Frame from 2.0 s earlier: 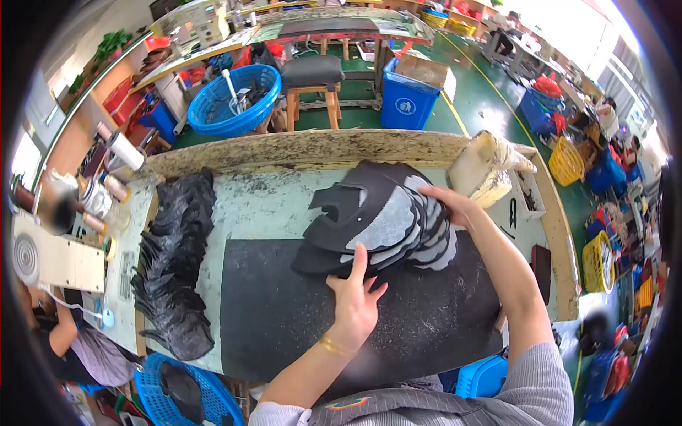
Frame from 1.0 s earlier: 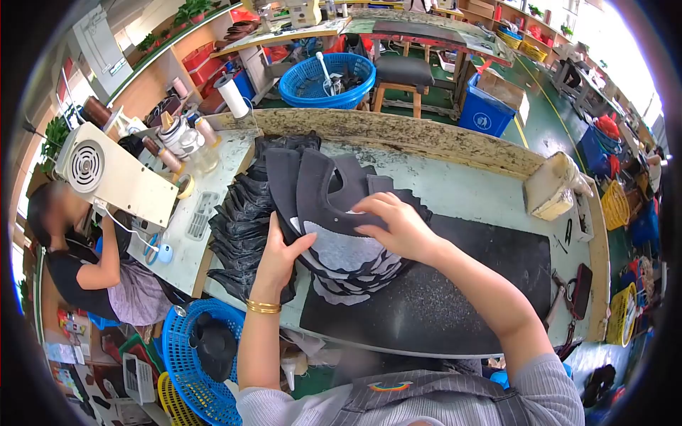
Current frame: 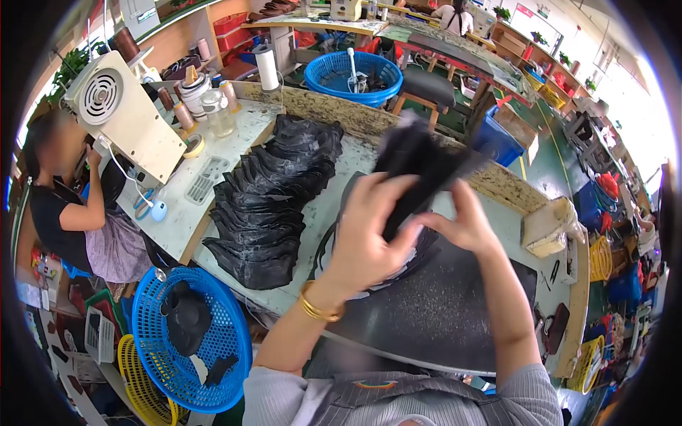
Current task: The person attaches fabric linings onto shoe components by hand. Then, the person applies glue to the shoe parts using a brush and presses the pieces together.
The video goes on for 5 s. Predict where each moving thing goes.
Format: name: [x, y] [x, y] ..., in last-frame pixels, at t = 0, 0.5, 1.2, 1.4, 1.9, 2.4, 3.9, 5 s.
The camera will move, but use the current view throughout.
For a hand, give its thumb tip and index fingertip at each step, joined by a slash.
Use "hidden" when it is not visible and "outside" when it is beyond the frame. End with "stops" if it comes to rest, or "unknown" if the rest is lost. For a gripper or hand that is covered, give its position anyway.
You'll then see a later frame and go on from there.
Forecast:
small stack of black and grey shoe uppers: [416, 176] [488, 330] [443, 332] [443, 332] [443, 332] [443, 332] [440, 322] [464, 333]
cream glue pot: [547, 228] [547, 228] [534, 253] [530, 283] [532, 288] [533, 288] [533, 277] [533, 277]
translucent cone-shaped cap: [575, 230] [575, 230] [536, 277] [548, 312] [574, 364] [573, 287] stops
glue brush: hidden hidden hidden hidden [528, 332] [528, 332] [544, 324] [545, 333]
black U-shaped shoe upper with grey lining: hidden hidden hidden hidden hidden hidden [443, 324] [484, 336]
left hand: [417, 222]/[412, 180] [499, 317]/[491, 295] [536, 250]/[536, 238] [559, 263]/[556, 256] [559, 265]/[560, 261] [558, 267]/[561, 260] [442, 302]/[432, 275] [467, 342]/[480, 331]
right hand: [416, 226]/[429, 172] [505, 334]/[518, 325] [542, 297]/[545, 280] [551, 323]/[569, 298] [570, 392]/[576, 397] [582, 277]/[587, 282] [548, 328]/[550, 320] [566, 331]/[561, 329]

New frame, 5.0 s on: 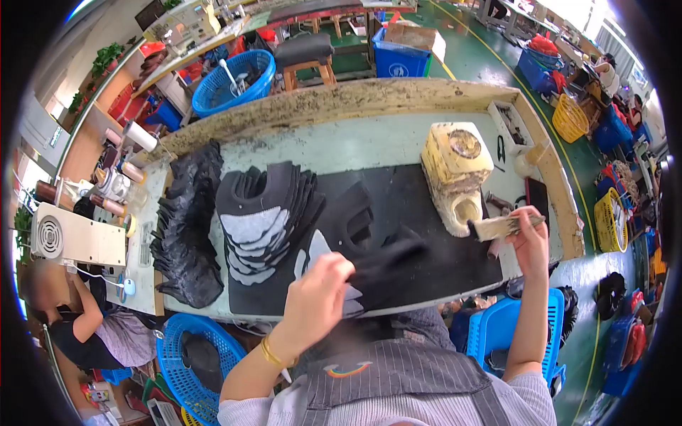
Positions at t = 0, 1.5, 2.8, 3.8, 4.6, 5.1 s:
cream glue pot: [456, 170] [456, 170] [456, 170] [456, 170] [472, 145] [462, 141]
glue brush: [501, 226] [340, 229] [402, 269] [480, 208] [526, 250] [525, 243]
black U-shaped shoe upper with grey lining: [357, 272] [336, 274] [333, 275] [353, 115] stops
left hand: [348, 284]/[349, 268] [305, 253]/[300, 233] [308, 260]/[313, 250] [352, 136]/[341, 122] [459, 179]/[500, 137] [454, 168]/[477, 114]
right hand: [525, 213]/[518, 212] [322, 219]/[333, 218] [381, 279]/[387, 273] [471, 202]/[476, 198] [535, 243]/[534, 244] [533, 235]/[533, 234]

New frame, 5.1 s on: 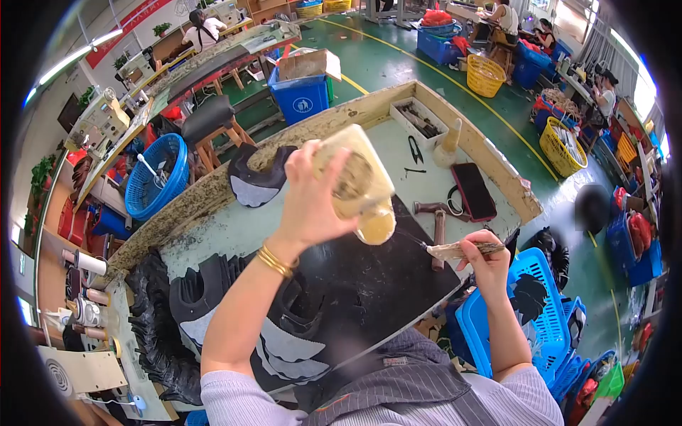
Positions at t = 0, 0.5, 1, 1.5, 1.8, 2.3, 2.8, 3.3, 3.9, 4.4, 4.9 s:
cream glue pot: [355, 178] [358, 199] stops
glue brush: [460, 250] [380, 235] [307, 263] [368, 236] [398, 236] [433, 214] [276, 278] [265, 340] [285, 329] [312, 395] [390, 236]
black U-shaped shoe upper with grey lining: [298, 331] [298, 331] [300, 332] [296, 327] [292, 336] [294, 361] [287, 356] [293, 357] [283, 353] [259, 320] [222, 202]
left hand: [351, 214]/[350, 153] [289, 257]/[273, 236] [278, 332]/[254, 319] [274, 333]/[270, 325] [273, 327]/[262, 325] [267, 345]/[257, 324] [259, 341]/[252, 327] [258, 343]/[256, 335] [255, 346]/[260, 337] [210, 309]/[218, 293] [203, 209]/[208, 204]
right hand: [464, 243]/[465, 241] [374, 235]/[376, 231] [300, 246]/[309, 244] [369, 206]/[368, 207] [410, 198]/[403, 202] [444, 180]/[436, 181] [265, 269]/[274, 267] [256, 344]/[264, 335] [278, 329]/[286, 321] [318, 397]/[310, 390] [389, 232]/[393, 227]

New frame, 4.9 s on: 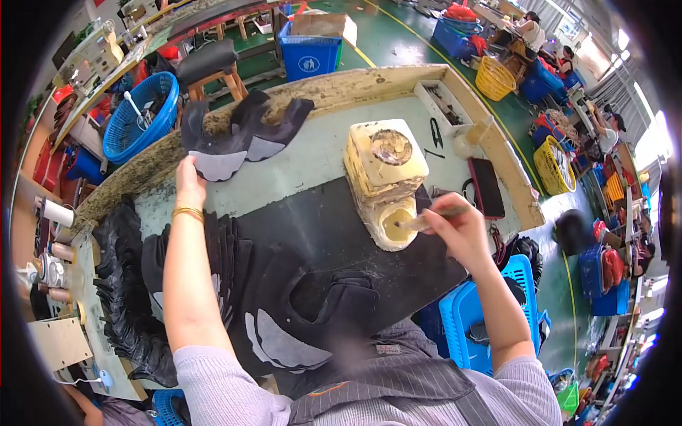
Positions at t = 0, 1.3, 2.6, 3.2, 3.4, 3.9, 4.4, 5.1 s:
glue brush: [426, 219] [288, 325] [326, 384] [412, 207] [307, 257] [282, 249] [305, 300] [292, 322]
black U-shaped shoe upper with grey lining: [295, 325] [300, 328] [297, 295] [264, 144] stops
left hand: [193, 155]/[199, 149] [267, 327]/[252, 315] [245, 275]/[254, 249] [245, 132]/[230, 126] [248, 293]/[229, 279] [269, 338]/[238, 318] [262, 339]/[243, 327] [260, 333]/[261, 328]
right hand: [427, 215]/[430, 211] [283, 333]/[286, 320] [328, 385]/[322, 377] [406, 206]/[409, 203] [300, 252]/[307, 246] [267, 243]/[277, 237] [296, 315]/[303, 304] [286, 325]/[288, 311]

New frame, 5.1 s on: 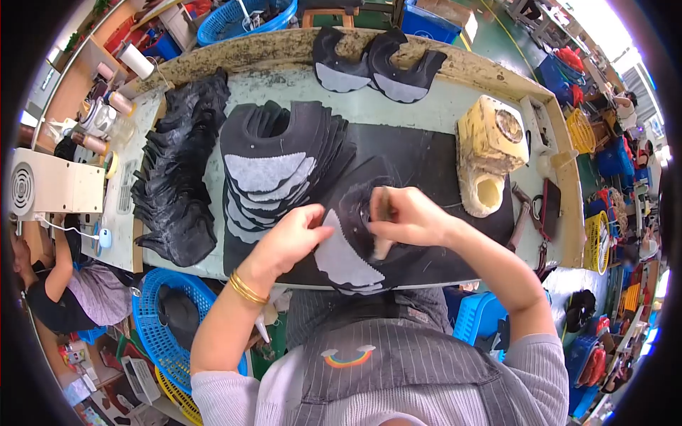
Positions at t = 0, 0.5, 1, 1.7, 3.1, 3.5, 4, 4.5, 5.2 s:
glue brush: [383, 229] [349, 310] [516, 191] [425, 165] [365, 239] [349, 319] [531, 213] [455, 175] [365, 213]
black U-shaped shoe upper with grey lining: [357, 243] [390, 204] [443, 72] [436, 86] stops
black U-shaped shoe upper with grey lining: hidden [359, 259] [359, 259] [360, 248] [356, 248] [384, 229] [407, 48] [371, 61] [371, 61]
left hand: [332, 233]/[334, 230] [346, 180]/[359, 167] [430, 64]/[434, 65] [342, 239]/[328, 207] [339, 222]/[343, 224] [366, 196]/[375, 202] [375, 37]/[380, 32] [357, 190]/[348, 177] [334, 243]/[324, 223]
right hand: [376, 228]/[382, 217] [357, 313]/[360, 290] [514, 186]/[516, 184] [419, 158]/[427, 160] [362, 238]/[374, 230] [356, 323]/[352, 292] [535, 209]/[536, 208] [458, 164]/[458, 166] [352, 216]/[363, 204]

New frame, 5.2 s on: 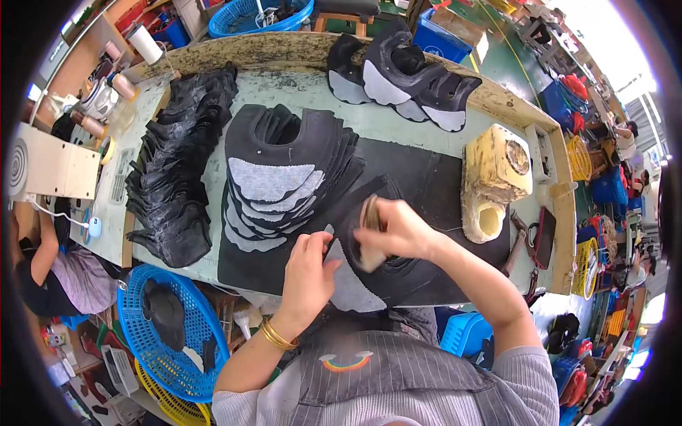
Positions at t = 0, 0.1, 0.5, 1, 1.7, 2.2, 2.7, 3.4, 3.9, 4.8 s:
glue brush: [371, 234] [381, 248] [422, 263] [380, 273] [338, 327] [527, 234] [407, 199] [384, 238] [444, 227] hidden
black U-shaped shoe upper with grey lining: [359, 273] [361, 273] [364, 271] [360, 272] [412, 242] [424, 76] [404, 87] stops
black U-shaped shoe upper with grey lining: hidden hidden hidden hidden [371, 269] [371, 269] [371, 269] [368, 270] [372, 268] [393, 255]
left hand: [335, 260]/[329, 240] [335, 260]/[326, 244] [337, 263]/[333, 247] [344, 246]/[342, 252] [377, 204]/[380, 203] [401, 62]/[403, 59] [362, 238]/[351, 213] [344, 257]/[336, 234] [344, 254]/[335, 231] [383, 218]/[388, 220]
right hand: [358, 236]/[370, 225] [366, 244]/[376, 232] [414, 273]/[419, 267] [377, 276]/[387, 269] [349, 331]/[352, 306] [529, 229]/[531, 231] [408, 195]/[413, 193] [377, 244]/[386, 235] [440, 231]/[443, 227] [362, 350]/[357, 315]

